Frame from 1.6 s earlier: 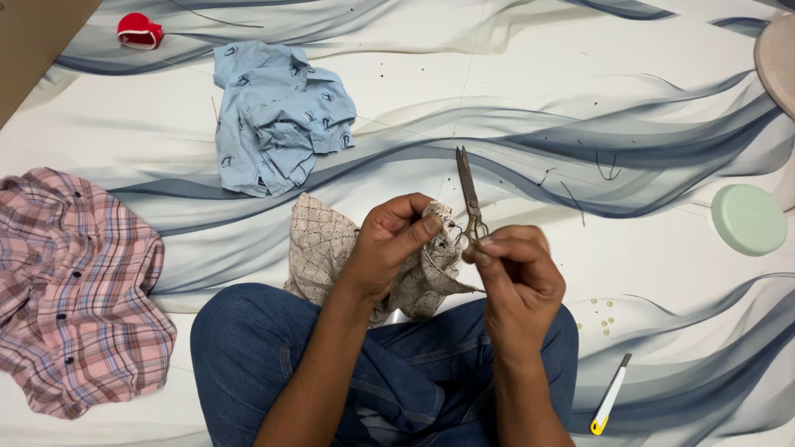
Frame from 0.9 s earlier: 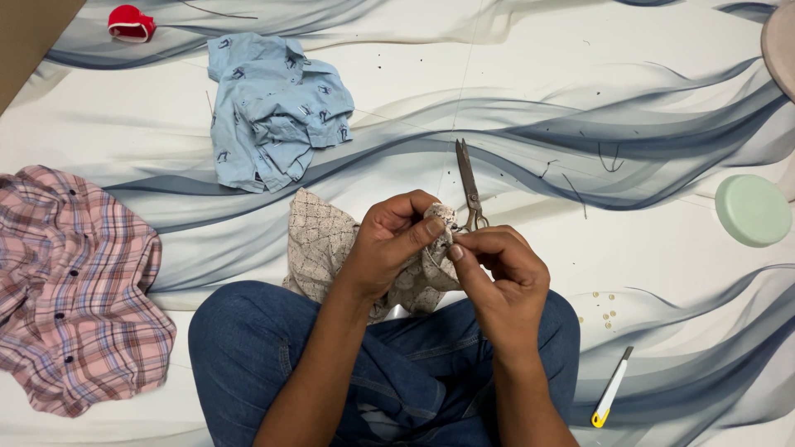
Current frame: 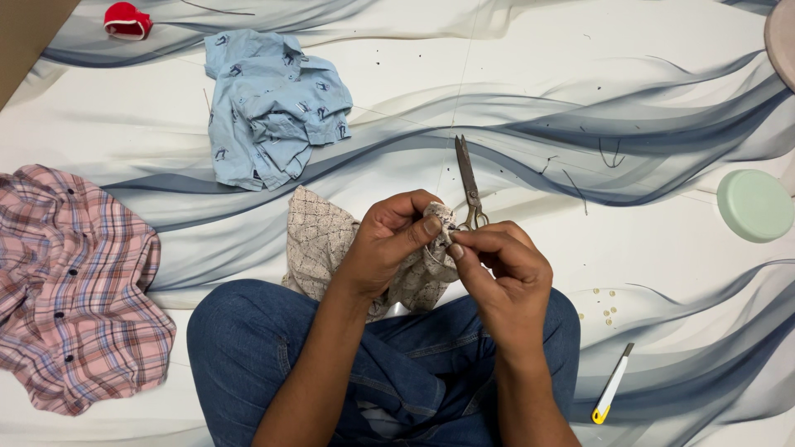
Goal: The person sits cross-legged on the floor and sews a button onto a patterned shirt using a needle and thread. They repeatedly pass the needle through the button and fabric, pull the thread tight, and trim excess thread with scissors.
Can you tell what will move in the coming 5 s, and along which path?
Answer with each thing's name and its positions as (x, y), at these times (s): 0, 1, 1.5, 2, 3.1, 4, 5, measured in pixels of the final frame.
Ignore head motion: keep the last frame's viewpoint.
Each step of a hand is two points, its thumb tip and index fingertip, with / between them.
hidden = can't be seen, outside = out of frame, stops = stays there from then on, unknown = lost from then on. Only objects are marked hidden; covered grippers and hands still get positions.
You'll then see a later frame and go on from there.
needle with dark thread: (452, 231) (455, 230) (460, 229) (473, 244) (494, 203) (519, 206) (460, 227)
left hand: (436, 221)/(445, 218) (441, 225)/(451, 218) (450, 228)/(450, 223) (456, 238)/(453, 236) (447, 227)/(446, 222) (448, 226)/(450, 226) (436, 213)/(439, 212)
right hand: (456, 250)/(457, 237) (453, 237)/(459, 232) (472, 224)/(478, 218) (488, 249)/(491, 234) (495, 221)/(506, 203) (586, 195)/(578, 196) (479, 234)/(460, 234)

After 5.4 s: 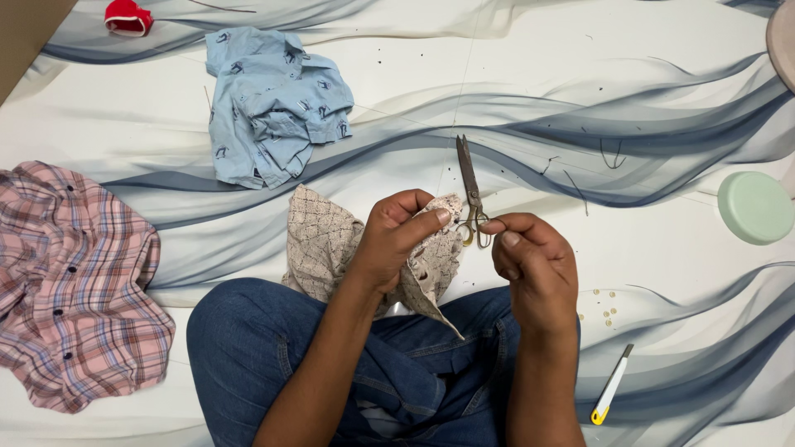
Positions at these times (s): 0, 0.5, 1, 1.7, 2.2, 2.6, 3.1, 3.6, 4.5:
beige checked shirt: (360, 253) (361, 254) (360, 256) (394, 263) (405, 269) (414, 274) (413, 267) (415, 267) (433, 258)
large metal scissors: (472, 191) (472, 191) (472, 191) (472, 191) (482, 204) (497, 217) (555, 252) (491, 349) (503, 267)
needle with dark thread: (479, 223) (507, 218) (491, 221) (450, 226) (461, 234) (461, 234) (461, 234) (461, 234) hidden
left hand: (446, 214)/(447, 214) (446, 213)/(451, 213) (439, 205)/(438, 207) (428, 206)/(423, 212) (430, 210)/(425, 216) (433, 208)/(428, 211) (429, 200)/(423, 200) (435, 199)/(430, 193) (460, 214)/(464, 210)
right hand: (509, 236)/(488, 226) (530, 226)/(516, 225) (517, 233)/(499, 227) (466, 218)/(460, 209) (471, 237)/(482, 233) (474, 234)/(477, 242) (539, 272)/(516, 271) (518, 400)/(444, 382) (500, 351)/(452, 321)

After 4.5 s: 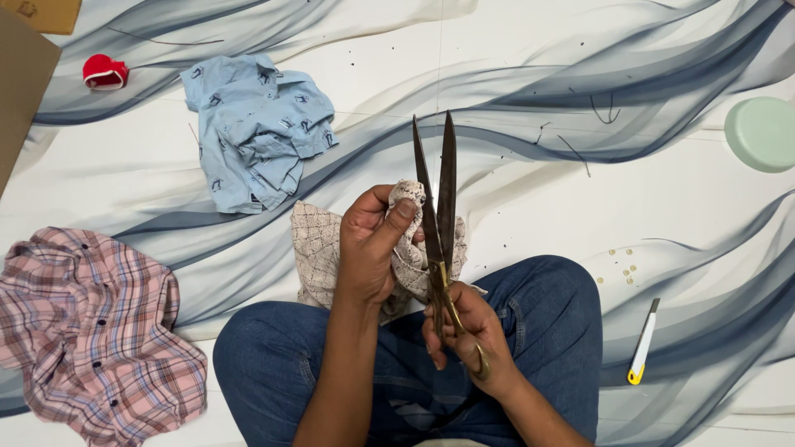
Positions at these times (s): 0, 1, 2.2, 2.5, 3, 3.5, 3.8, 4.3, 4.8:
beige checked shirt: (391, 255) (391, 256) (392, 256) (391, 257) (386, 270) (386, 287) (387, 279) (385, 269) (381, 276)
large metal scissors: (439, 258) (437, 257) (448, 250) (484, 164) (485, 180) stops
left hand: (410, 203)/(416, 197) (415, 201)/(418, 200) (411, 196)/(416, 195) (383, 191)/(410, 191) (400, 203)/(402, 198) (406, 242)/(406, 224) (402, 240)/(403, 220) (387, 230)/(384, 214) (366, 238)/(367, 220)
right hand: (471, 342)/(431, 313) (450, 328)/(431, 311) (481, 301)/(436, 292) (469, 196)/(496, 214) (485, 212)/(504, 202) (498, 220)/(501, 216) (420, 235)/(412, 233) (421, 271)/(406, 243) (453, 234)/(434, 222)

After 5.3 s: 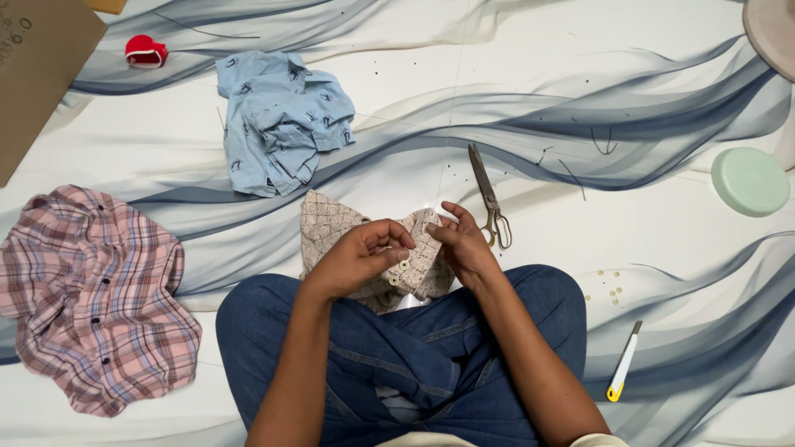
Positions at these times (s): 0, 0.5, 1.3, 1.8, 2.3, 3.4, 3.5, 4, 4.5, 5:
beige checked shirt: (388, 267) (383, 259) (380, 241) (380, 240) (373, 240) (365, 229) (364, 227) (360, 232) (376, 249) (379, 256)
left hand: (406, 256)/(411, 246) (401, 235)/(398, 233) (414, 250)/(415, 240) (406, 240)/(404, 232) (401, 244)/(400, 236) (409, 246)/(407, 238) (413, 250)/(411, 244) (408, 240)/(412, 230) (399, 231)/(401, 233) (391, 220)/(401, 233)
right hand: (430, 226)/(439, 204) (434, 218)/(424, 217) (442, 225)/(437, 222) (423, 240)/(423, 238) (418, 242)/(415, 238) (425, 249)/(432, 242) (428, 246)/(436, 240) (426, 242)/(428, 234) (421, 248)/(419, 242) (435, 220)/(424, 228)

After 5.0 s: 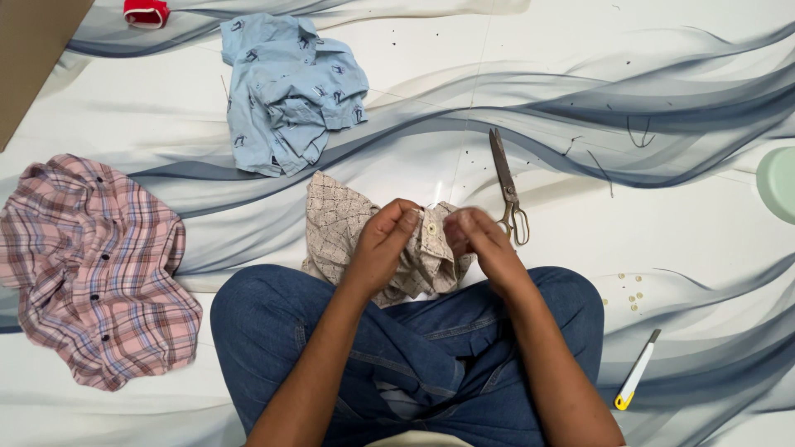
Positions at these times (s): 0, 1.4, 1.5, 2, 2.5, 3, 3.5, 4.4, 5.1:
beige checked shirt: (397, 251) (388, 234) (390, 234) (391, 230) (387, 233) (385, 236) (379, 234) (380, 226) (387, 225)
left hand: (413, 213)/(422, 227) (438, 230)/(431, 213) (438, 235)/(431, 210) (432, 234)/(427, 219) (413, 233)/(406, 212) (419, 214)/(411, 215) (426, 221)/(415, 206) (435, 218)/(431, 210) (428, 225)/(420, 203)
right hand: (460, 213)/(445, 219) (463, 218)/(458, 209) (464, 214)/(459, 207) (456, 214)/(463, 202) (451, 226)/(447, 216) (460, 223)/(453, 222) (443, 214)/(449, 215) (455, 195)/(450, 195) (453, 200)/(462, 183)

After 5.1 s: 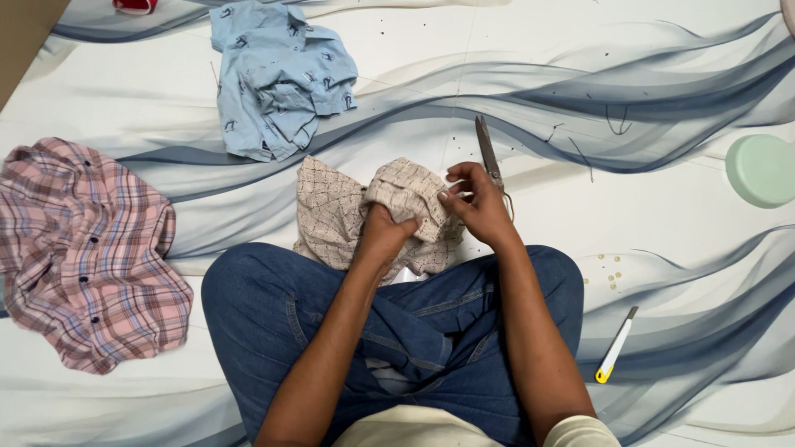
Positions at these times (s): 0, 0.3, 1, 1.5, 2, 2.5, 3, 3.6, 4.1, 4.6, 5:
needle with dark thread: hidden hidden hidden hidden hidden hidden (460, 189) (444, 178) (442, 184) (427, 140) (438, 160)
left hand: (418, 218)/(411, 197) (415, 205)/(408, 199) (415, 207)/(403, 190) (418, 206)/(405, 185) (355, 168)/(345, 172) (334, 123)/(313, 99) (290, 114)/(240, 94) (430, 191)/(427, 152) (436, 177)/(433, 177) (409, 137)/(412, 142) (421, 152)/(421, 156)
right hand: (442, 193)/(450, 177) (441, 196)/(441, 212) (445, 183)/(452, 197) (438, 188)/(442, 179) (424, 192)/(424, 177) (356, 210)/(358, 193) (470, 195)/(472, 184) (452, 185)/(451, 187) (451, 183)/(450, 189) (580, 410)/(559, 405) (463, 154)/(449, 151)

